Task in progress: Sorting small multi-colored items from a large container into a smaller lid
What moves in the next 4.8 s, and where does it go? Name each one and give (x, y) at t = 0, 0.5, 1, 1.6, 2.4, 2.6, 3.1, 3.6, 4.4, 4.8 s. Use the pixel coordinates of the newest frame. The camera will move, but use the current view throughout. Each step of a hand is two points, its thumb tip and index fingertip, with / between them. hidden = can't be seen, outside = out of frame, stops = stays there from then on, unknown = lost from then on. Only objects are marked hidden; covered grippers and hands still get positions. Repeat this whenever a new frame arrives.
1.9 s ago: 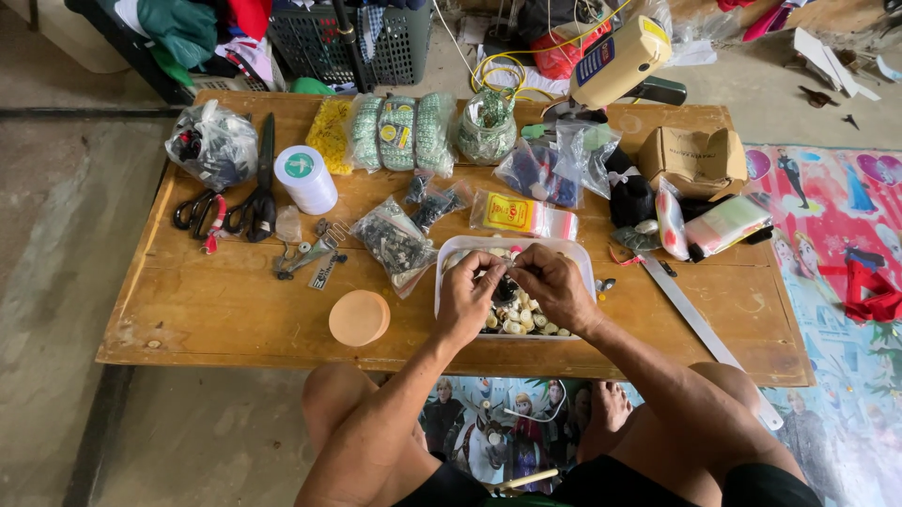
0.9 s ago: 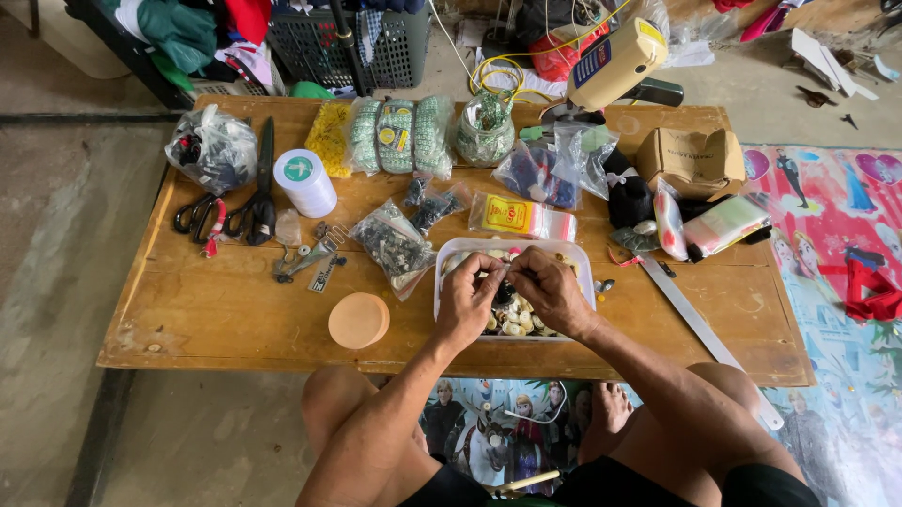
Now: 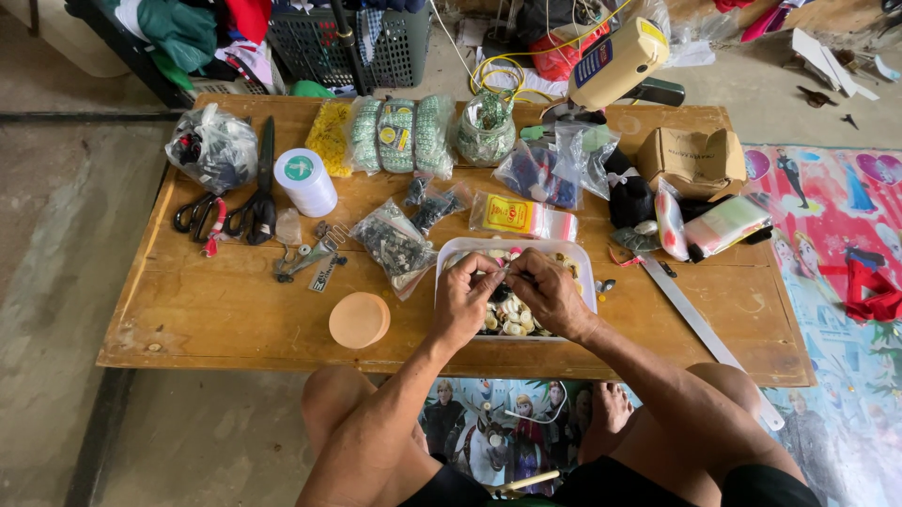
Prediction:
small clear bag of black buttons: (500, 289) (502, 288) (527, 267) (472, 215) (455, 197) stops
left hand: (499, 269)/(500, 275) (500, 271)/(501, 276) (514, 284)/(512, 281) (405, 234)/(408, 234) (465, 244)/(469, 245) stops
right hand: (509, 280)/(512, 276) (507, 277)/(512, 272) (540, 245)/(539, 247) (489, 199)/(494, 196) (562, 272)/(558, 269) (557, 281)/(559, 285) (538, 298)/(542, 298) (554, 289)/(550, 288) (558, 258)/(547, 257) (561, 273)/(556, 274)

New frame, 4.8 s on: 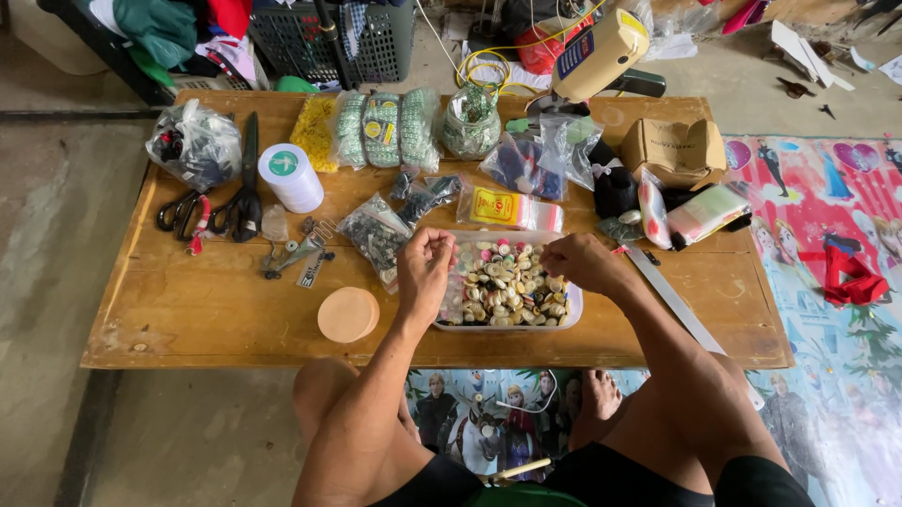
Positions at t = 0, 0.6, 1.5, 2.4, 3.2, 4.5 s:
small clear plastic bag with pale contents: (452, 284) (452, 284) (452, 284) (452, 284) hidden (498, 276)
left hand: (449, 240)/(454, 240) (447, 245)/(452, 246) (452, 251)/(458, 255) (455, 264)/(454, 264) (452, 280)/(459, 272) (514, 263)/(511, 263)
right hand: (547, 262)/(542, 264) (517, 281)/(502, 274) (523, 275)/(516, 274) (594, 218)/(594, 212) (612, 229)/(609, 225) (516, 273)/(518, 265)

